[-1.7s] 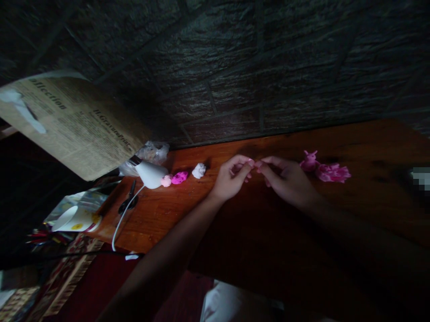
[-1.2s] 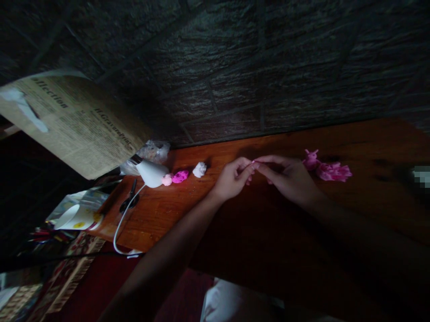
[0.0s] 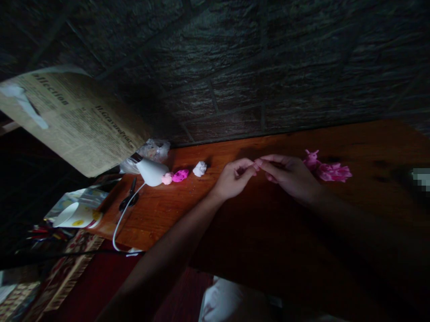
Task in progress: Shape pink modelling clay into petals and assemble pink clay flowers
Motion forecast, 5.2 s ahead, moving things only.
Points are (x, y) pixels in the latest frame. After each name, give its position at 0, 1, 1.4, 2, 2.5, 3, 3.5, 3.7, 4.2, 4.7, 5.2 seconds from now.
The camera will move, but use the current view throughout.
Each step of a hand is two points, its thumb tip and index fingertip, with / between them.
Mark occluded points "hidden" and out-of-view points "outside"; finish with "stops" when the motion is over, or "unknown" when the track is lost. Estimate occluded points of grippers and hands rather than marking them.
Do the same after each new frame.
left hand: (260, 166)/(256, 175) (264, 169)/(259, 175) (262, 164)/(257, 171) (260, 163)/(255, 169) (261, 163)/(255, 171) (260, 165)/(256, 168) (253, 159)/(251, 166) (253, 158)/(251, 165) (260, 163)/(258, 162) (254, 160)/(255, 161) (257, 161)/(254, 164)

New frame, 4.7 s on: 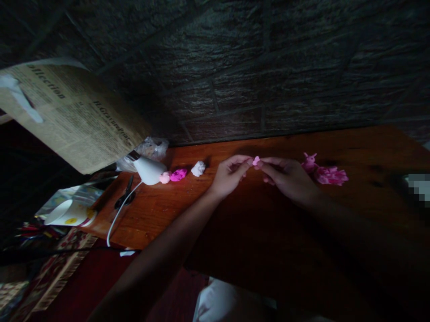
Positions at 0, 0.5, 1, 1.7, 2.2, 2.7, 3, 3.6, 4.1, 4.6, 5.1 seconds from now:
small pink clay petal: (256, 161) (253, 161) (246, 164) (254, 163) (254, 166) (256, 166) (254, 167) (242, 159) (247, 162) stops
tiny pink clay scrap: hidden hidden (258, 167) hidden hidden hidden hidden (256, 170) (257, 172) (254, 179) (254, 179)
left hand: (253, 162)/(254, 163) (256, 163)/(253, 166) (248, 163)/(246, 166) (254, 166)/(257, 168) (254, 166)/(257, 166) (254, 168)/(258, 166) (253, 168)/(255, 171) (244, 159)/(243, 158) (249, 164)/(249, 159) (252, 166)/(252, 165) (252, 164)/(247, 166)
right hand: (252, 164)/(249, 166) (255, 161)/(253, 165) (261, 166)/(257, 170) (251, 167)/(253, 164) (249, 168)/(250, 169) (252, 169)/(251, 171) (253, 170)/(252, 171) (256, 169)/(252, 168) (263, 175)/(254, 174) stops

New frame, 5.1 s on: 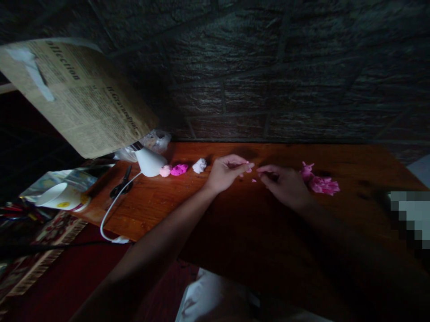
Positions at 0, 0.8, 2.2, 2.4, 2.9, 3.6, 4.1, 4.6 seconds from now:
left hand: (255, 166)/(249, 167) (255, 166)/(247, 168) (258, 164)/(262, 164) (252, 159)/(254, 159) (255, 166)/(256, 162) (257, 170)/(258, 162) (258, 169)/(261, 161) (254, 164)/(255, 155)
right hand: (262, 175)/(254, 174) (261, 169)/(255, 168) (254, 168)/(251, 175) (254, 174)/(251, 175) (256, 167)/(255, 169) (256, 166)/(257, 166) (256, 166)/(255, 163) (258, 167)/(257, 162)

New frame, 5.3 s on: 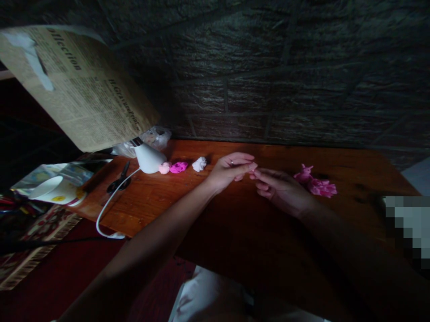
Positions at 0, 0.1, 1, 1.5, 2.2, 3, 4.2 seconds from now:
left hand: (256, 169)/(254, 161) (257, 169)/(256, 159) (259, 169)/(265, 161) (258, 169)/(265, 158) (259, 166)/(263, 165) (261, 172)/(262, 169) (261, 175)/(260, 172)

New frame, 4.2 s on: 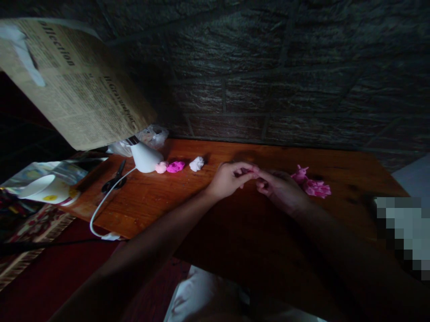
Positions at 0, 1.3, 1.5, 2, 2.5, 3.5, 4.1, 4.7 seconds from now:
left hand: (258, 175)/(257, 172) (259, 178)/(259, 170) (258, 175)/(260, 168) (254, 169)/(252, 167) (258, 169)/(253, 169) (258, 166)/(254, 171) (255, 159)/(265, 162) (255, 165)/(258, 165)

